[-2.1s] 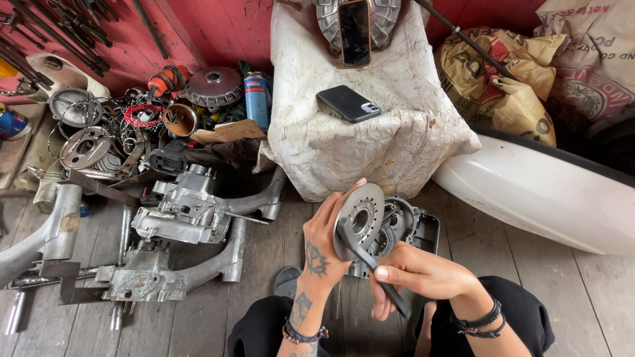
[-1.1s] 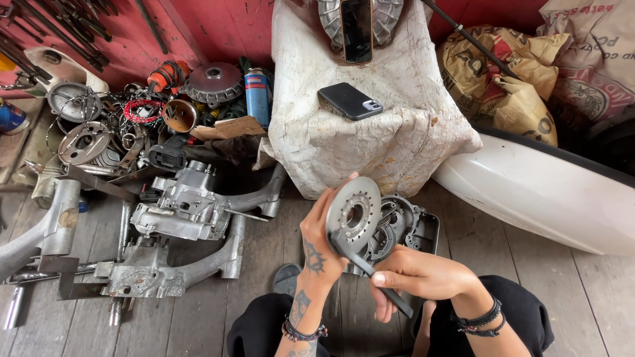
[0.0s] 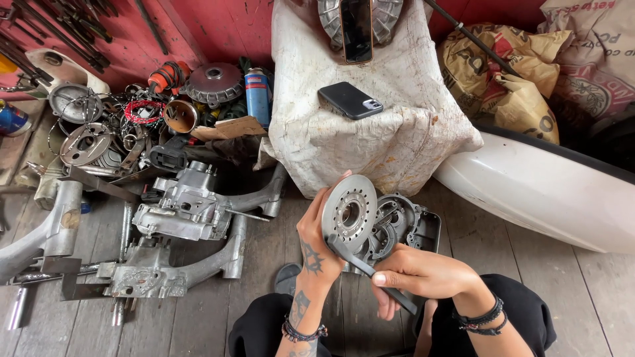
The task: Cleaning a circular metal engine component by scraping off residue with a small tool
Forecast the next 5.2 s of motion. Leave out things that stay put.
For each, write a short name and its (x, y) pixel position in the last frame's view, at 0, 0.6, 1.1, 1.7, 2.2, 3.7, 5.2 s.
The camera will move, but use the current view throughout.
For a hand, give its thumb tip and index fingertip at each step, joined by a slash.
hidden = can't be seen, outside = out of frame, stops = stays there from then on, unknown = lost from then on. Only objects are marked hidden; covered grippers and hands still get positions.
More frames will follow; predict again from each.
black long-handled wire brush: (372, 275) (370, 265) (370, 262) (371, 269) (376, 247) (394, 219) (394, 235)
left hand: (352, 209)/(349, 179) (357, 212)/(358, 179) (353, 210)/(356, 179) (353, 214)/(357, 179) (361, 211)/(363, 182) (343, 194)/(337, 174) (357, 202)/(350, 176)
right hand: (376, 280)/(384, 311) (373, 270)/(380, 302) (373, 268)/(380, 300) (375, 274)/(383, 304) (379, 252)/(379, 284) (390, 218)/(407, 227) (375, 237)/(394, 233)

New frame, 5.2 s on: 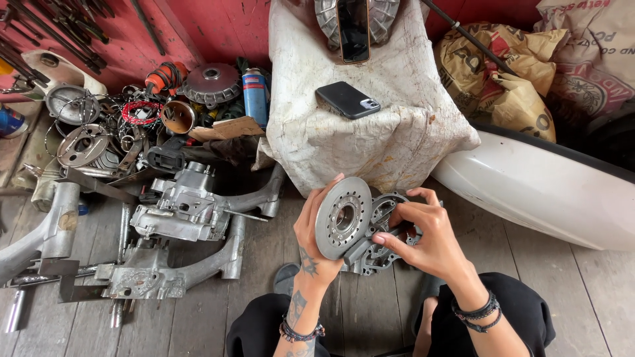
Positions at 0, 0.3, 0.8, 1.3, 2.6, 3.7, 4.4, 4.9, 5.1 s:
black long-handled wire brush: (391, 234) (394, 229) (400, 212) (382, 207) (375, 277) (442, 224) (435, 207) (433, 201) (433, 201)
left hand: (354, 201)/(347, 175) (354, 198)/(345, 178) (356, 216)/(341, 179) (360, 215)/(347, 176) (337, 223)/(326, 190) (350, 215)/(329, 182) (345, 206)/(334, 178) (340, 201)/(336, 178) (347, 204)/(341, 182)
right hand: (373, 236)/(391, 232) (374, 232)/(392, 228) (384, 213)/(400, 212) (357, 231)/(376, 217) (351, 258)/(352, 236) (415, 226)/(415, 215) (429, 206)/(426, 207) (429, 199)/(416, 205) (432, 197)/(417, 207)

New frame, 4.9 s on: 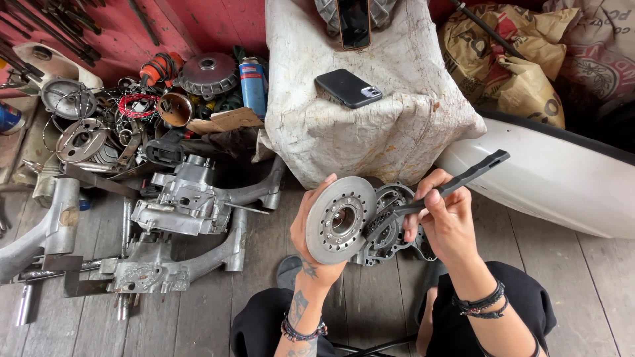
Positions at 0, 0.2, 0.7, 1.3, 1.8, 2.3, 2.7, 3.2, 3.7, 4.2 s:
round perforated metal clutch disc: (341, 219) (346, 220) (342, 218) (357, 224) (354, 213) (388, 240) (406, 304) (429, 322) (418, 312) (415, 296)
black long-handled wire brush: (437, 193) (437, 193) (449, 191) (415, 198) (411, 195) (450, 240) (488, 291) (524, 321) (501, 321) (495, 306)
left hand: (339, 197)/(334, 173) (346, 199)/(340, 177) (352, 200)/(335, 176) (374, 206)/(355, 182) (380, 226)/(361, 190) (358, 250)/(351, 218) (359, 308)/(357, 303) (371, 319)/(375, 309) (376, 298)/(364, 306) (375, 286)/(363, 287)
right hand: (432, 192)/(419, 198) (436, 190)/(420, 200) (433, 192)/(417, 205) (385, 205)/(382, 208) (382, 208)/(392, 224) (421, 232)/(446, 258) (451, 282)/(435, 282) (474, 299)/(495, 323) (455, 297)/(478, 320) (452, 282)/(473, 305)

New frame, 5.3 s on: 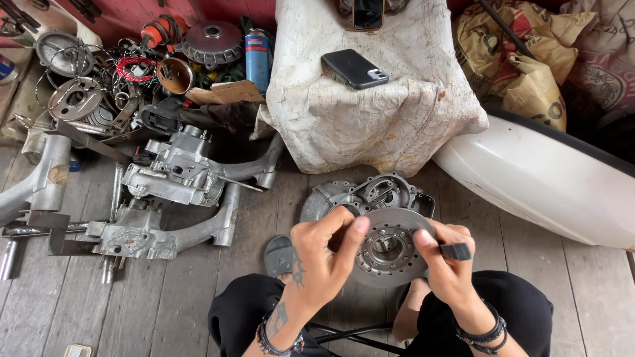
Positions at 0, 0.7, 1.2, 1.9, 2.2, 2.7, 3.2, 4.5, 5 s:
round perforated metal clutch disc: (388, 247) (396, 203) (347, 199) (349, 205) (369, 222) (370, 230) stops
black long-handled wire brush: (449, 251) (459, 207) (420, 225) (478, 187) (440, 196) (435, 200) (441, 202) (436, 203) (447, 196)
left hand: (364, 220)/(351, 246) (363, 207)/(370, 211) (301, 176)/(351, 165) (325, 191)/(362, 196) (355, 202)/(392, 210) (370, 206)/(387, 207) (380, 197)/(389, 220) (379, 204)/(384, 220) (383, 201)/(387, 214)
right hand: (418, 230)/(427, 256) (430, 201)/(437, 232) (391, 215)/(394, 232) (475, 194)/(452, 194) (429, 202)/(404, 200) (413, 210)/(395, 209) (417, 216)/(399, 214) (412, 218)/(394, 215) (436, 201)/(411, 203)

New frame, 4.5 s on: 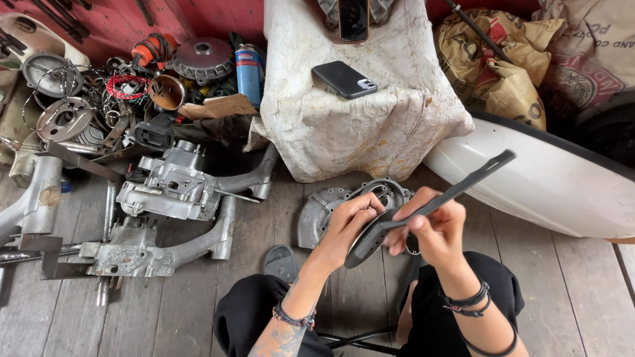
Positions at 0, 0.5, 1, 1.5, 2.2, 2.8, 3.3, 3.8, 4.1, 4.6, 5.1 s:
round perforated metal clutch disc: (369, 239) (372, 237) (362, 234) (364, 232) (359, 231) (360, 234) (363, 233) (365, 234) (368, 235) (362, 230) (367, 225)
black long-handled wire brush: (433, 204) (442, 197) (434, 192) (428, 187) (434, 183) (425, 191) (431, 191) (432, 197) (437, 194) (412, 207) (415, 204)
left hand: (378, 208)/(384, 223) (382, 205)/(386, 217) (363, 207)/(372, 216) (364, 210)/(370, 214) (351, 216)/(378, 203) (362, 214)/(380, 205) (366, 216)/(383, 206) (371, 211)/(385, 203) (375, 212)/(388, 206) (372, 209)/(390, 206) (381, 211)/(403, 203)
right hand: (411, 219)/(393, 218) (432, 202)/(408, 205) (427, 194)/(404, 199) (434, 185)/(408, 192) (443, 178)/(418, 185) (429, 187)/(403, 195) (436, 190)/(408, 196) (431, 202)/(401, 207) (438, 198)/(407, 204) (398, 216)/(378, 218) (402, 212)/(382, 216)

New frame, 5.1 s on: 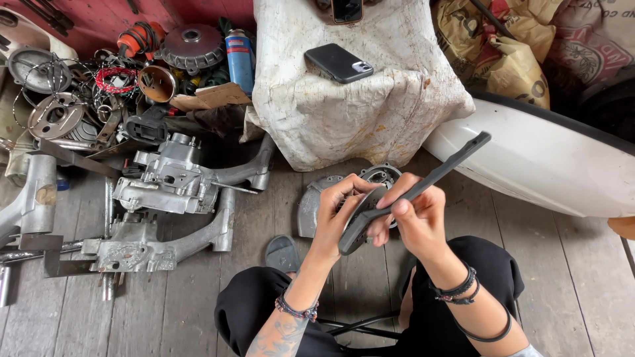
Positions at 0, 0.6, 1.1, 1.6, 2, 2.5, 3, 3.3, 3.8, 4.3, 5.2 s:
round perforated metal clutch disc: (363, 215) (310, 202) (311, 203) (313, 213) (309, 209) (325, 214) (328, 213) (329, 213) (321, 217) (305, 209) (315, 211)
black long-handled wire brush: (413, 192) (389, 193) (383, 198) (435, 164) (401, 187) (429, 173) (441, 174) (444, 162) (382, 232) (372, 215) (380, 217)
left hand: (377, 201)/(399, 192) (310, 188)/(326, 165) (294, 185)/(318, 171) (290, 190)/(321, 181) (290, 190)/(316, 179) (305, 189)/(335, 183) (300, 189)/(335, 183) (308, 184)/(337, 182) (287, 195)/(325, 186) (274, 188)/(305, 175) (303, 189)/(326, 178)
right hand: (398, 202)/(379, 205) (369, 206)/(358, 210) (358, 215)/(352, 219) (440, 156)/(416, 171) (389, 194)/(374, 202) (419, 176)/(399, 183) (443, 169)/(418, 178) (443, 158)/(417, 166) (394, 218)/(365, 216) (367, 223)/(362, 216) (358, 208)/(349, 198)

